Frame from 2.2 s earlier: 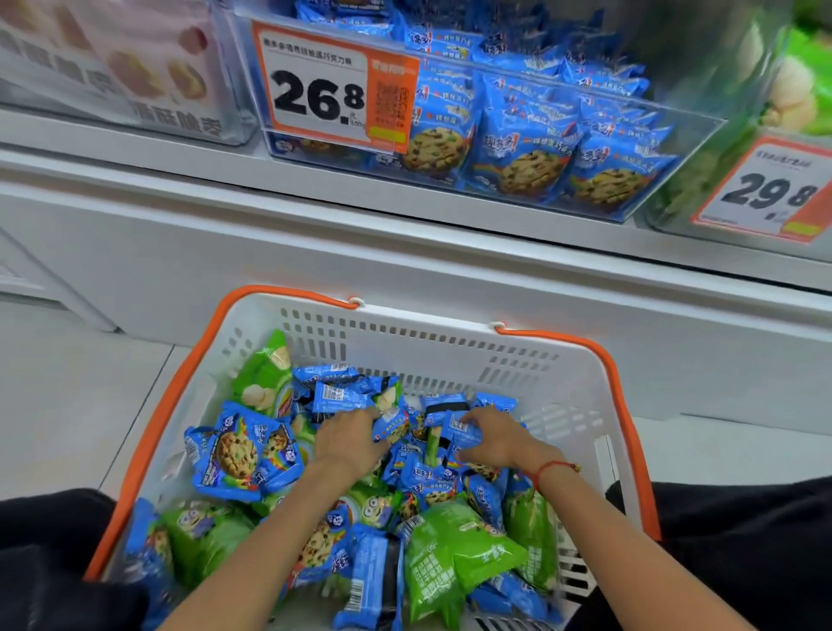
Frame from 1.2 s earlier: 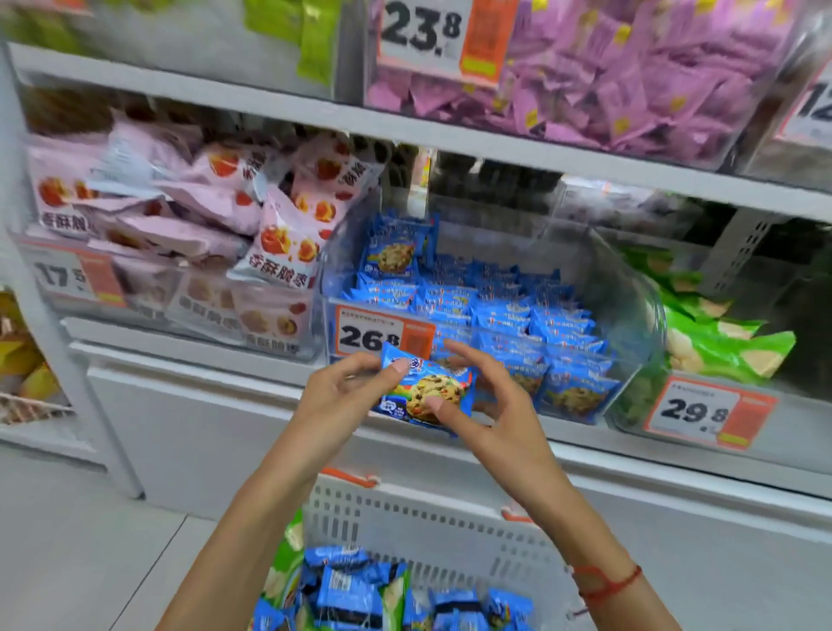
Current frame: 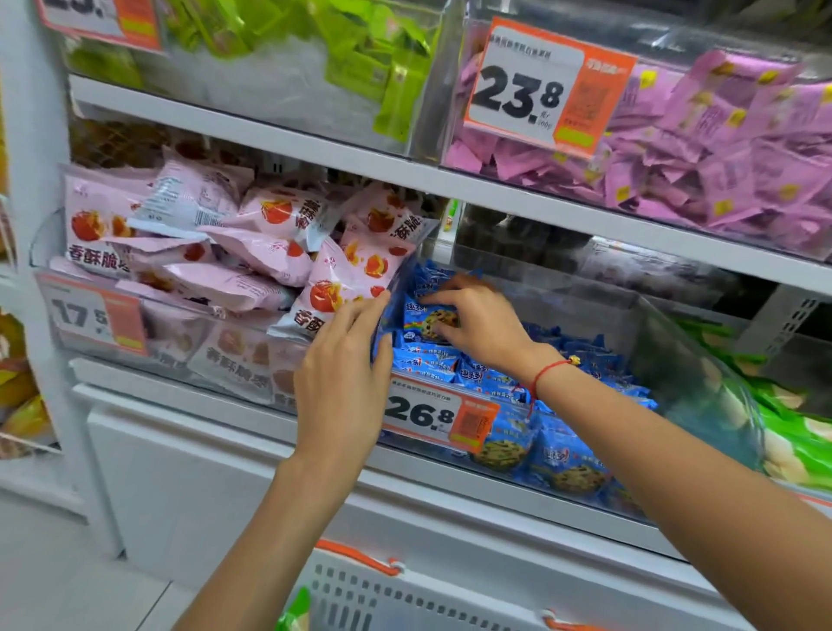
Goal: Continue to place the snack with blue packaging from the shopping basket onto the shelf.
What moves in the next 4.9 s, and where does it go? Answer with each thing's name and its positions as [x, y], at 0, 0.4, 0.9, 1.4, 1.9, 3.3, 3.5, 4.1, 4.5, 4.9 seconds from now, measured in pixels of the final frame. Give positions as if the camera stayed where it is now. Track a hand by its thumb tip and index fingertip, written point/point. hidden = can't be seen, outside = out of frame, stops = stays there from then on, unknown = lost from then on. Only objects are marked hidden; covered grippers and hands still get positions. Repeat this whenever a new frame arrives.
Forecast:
blue cookie packet: outside outside outside outside outside [527, 505] [536, 486] [440, 329] [428, 330] [428, 331]
left hand: [384, 335]/[384, 290] [381, 336]/[381, 291] [404, 370]/[401, 325] [393, 617]/[394, 595] outside [524, 503]/[500, 493] [506, 448]/[510, 446] [380, 339]/[376, 297] stops
right hand: [434, 321]/[418, 294] [431, 321]/[420, 296] [463, 348]/[459, 327] outside outside [529, 470]/[524, 452] [528, 446]/[514, 418] [436, 328]/[438, 307] [428, 335]/[420, 302] [426, 330]/[422, 302]

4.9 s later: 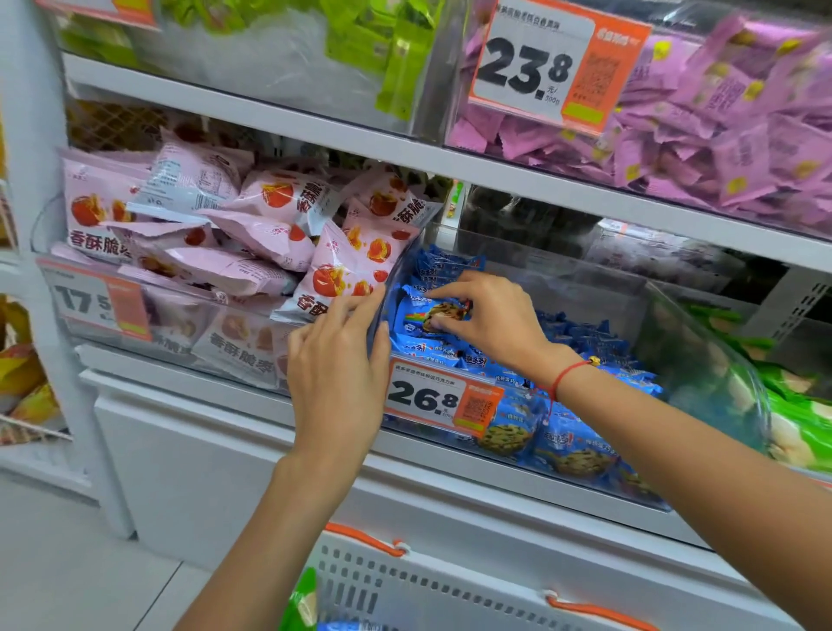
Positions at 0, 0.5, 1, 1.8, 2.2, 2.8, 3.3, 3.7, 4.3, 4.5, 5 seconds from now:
blue cookie packet: hidden outside outside outside [431, 616] [480, 460] [441, 322] [427, 324] stops
left hand: [379, 324]/[379, 287] [382, 346]/[377, 297] [377, 551]/[379, 542] outside/[345, 622] outside/[408, 596] [450, 452]/[444, 410] [390, 337]/[382, 289] [389, 335]/[377, 293] [397, 363]/[382, 316] [424, 403]/[424, 390] outside/[405, 624]
right hand: [429, 316]/[425, 287] [464, 328]/[453, 280] [451, 567]/[441, 557] outside/[363, 622] [436, 593]/[425, 574] [482, 454]/[464, 411] [448, 317]/[443, 290] [430, 321]/[430, 297] [471, 334]/[460, 295] [479, 459]/[476, 436] outside

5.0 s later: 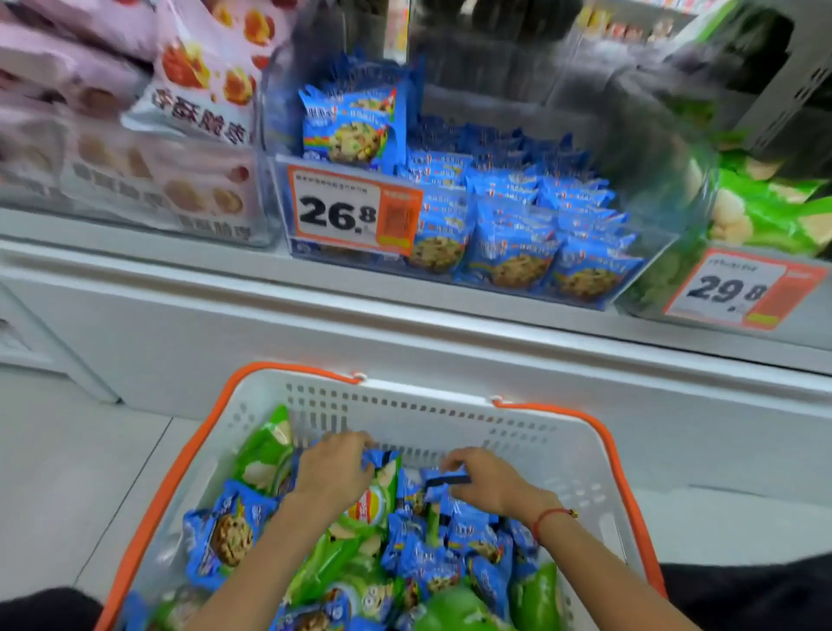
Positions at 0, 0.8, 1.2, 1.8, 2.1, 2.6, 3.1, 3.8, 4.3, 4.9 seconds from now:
blue cookie packet: hidden [371, 463] [419, 433] [412, 309] [407, 284] [420, 93] [333, 130] stops
left hand: [370, 456]/[371, 438] [359, 474]/[356, 440] [359, 408]/[382, 397] [431, 304]/[428, 304] [403, 268]/[412, 259] [306, 131]/[300, 119] [263, 123]/[251, 66] [264, 140]/[246, 72] [368, 358]/[367, 362] [394, 533]/[390, 508]
right hand: [449, 485]/[443, 470] [382, 458]/[384, 450] [416, 416]/[426, 413] [466, 248]/[454, 263] [426, 282]/[434, 213] [415, 108]/[432, 58] [326, 129]/[325, 94] [374, 131]/[353, 66] [419, 401]/[402, 394] [433, 539]/[443, 482]

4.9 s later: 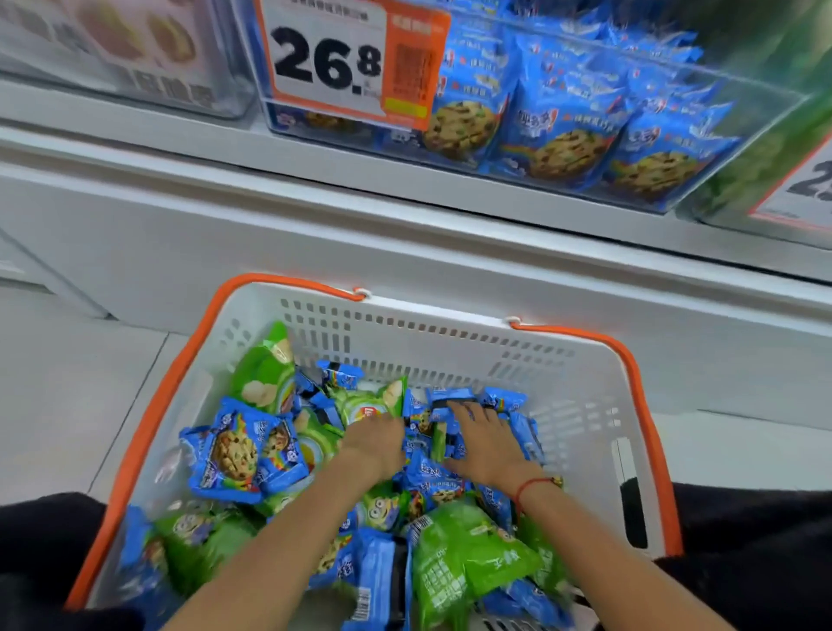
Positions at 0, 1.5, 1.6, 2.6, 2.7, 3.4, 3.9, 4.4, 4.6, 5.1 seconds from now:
blue cookie packet: hidden [459, 225] [455, 211] outside outside outside stops
blue cookie packet: hidden [490, 468] [490, 468] [490, 468] [490, 468] [490, 468] [490, 468] [462, 447] [468, 450] [454, 351]
left hand: [401, 448]/[397, 425] [473, 220]/[465, 220] [444, 204]/[454, 215] outside outside outside [387, 317]/[392, 297] [403, 438]/[408, 425] [408, 452]/[416, 428] [420, 325]/[408, 306]
right hand: [439, 454]/[450, 401] [534, 174]/[520, 239] [549, 133]/[539, 189] outside outside outside [457, 339]/[445, 331] [457, 476]/[459, 429] [464, 466]/[474, 461] [453, 327]/[440, 343]

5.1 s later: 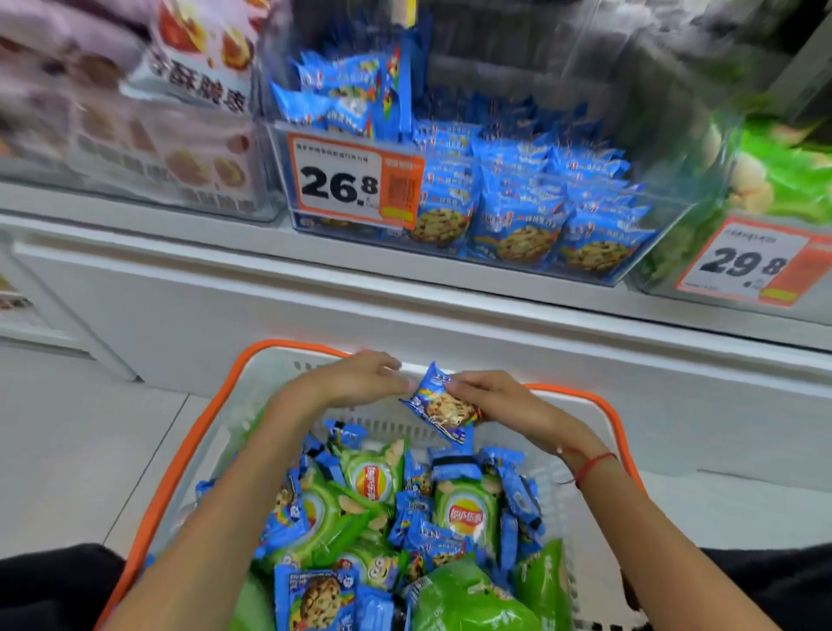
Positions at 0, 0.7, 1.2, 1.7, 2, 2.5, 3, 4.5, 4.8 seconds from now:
blue cookie packet: [442, 405] [342, 45] [336, 36] [308, 41] [333, 85] [334, 93] [334, 105] stops
blue cookie packet: [438, 545] hidden hidden hidden hidden hidden hidden [447, 521] [463, 422]
left hand: [414, 382]/[405, 366] [316, 82]/[310, 37] [336, 48]/outside [296, 66]/[288, 11] [319, 96]/[320, 44] [308, 128]/[299, 100] [291, 180]/[310, 93] [417, 492]/[417, 479] [437, 408]/[428, 409]
right hand: [443, 384]/[433, 399] [356, 78]/[356, 44] [392, 8]/[358, 10] [370, 122]/[368, 95] [380, 95]/[374, 72] [374, 115]/[349, 77] [374, 142]/[351, 79] [441, 508]/[458, 521] [451, 388]/[467, 414]

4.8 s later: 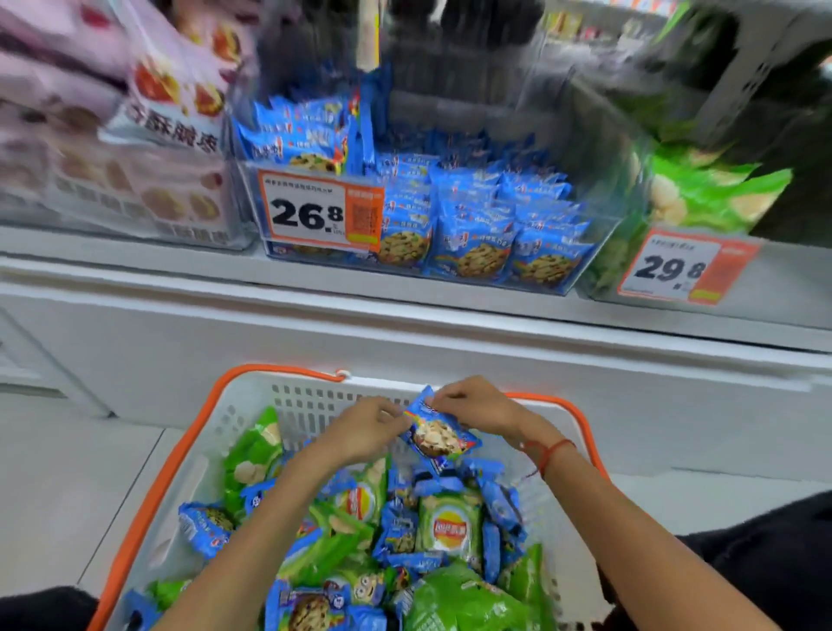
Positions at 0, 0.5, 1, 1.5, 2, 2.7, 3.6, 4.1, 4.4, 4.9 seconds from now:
blue cookie packet: [438, 432] [432, 248] [430, 87] [408, 84] [400, 100] [406, 96] stops
blue cookie packet: hidden hidden hidden hidden hidden hidden [407, 557] [419, 505] [410, 436] [393, 214]
left hand: [413, 421]/[406, 423] [389, 250]/[386, 253] [328, 85]/[337, 61] [323, 119]/[324, 145] [325, 107]/[327, 138] [337, 100]/[337, 76] [379, 535]/[379, 524] [393, 496]/[392, 476] [392, 423]/[392, 417] [366, 207]/[364, 196]
right hand: [426, 401]/[442, 425] [432, 237]/[425, 216] [436, 94]/[450, 62] [410, 101]/[411, 75] [407, 102]/[391, 80] [425, 156]/[407, 132] [424, 545]/[421, 529] [433, 501]/[444, 515] [425, 422]/[420, 435] [382, 240]/[394, 177]

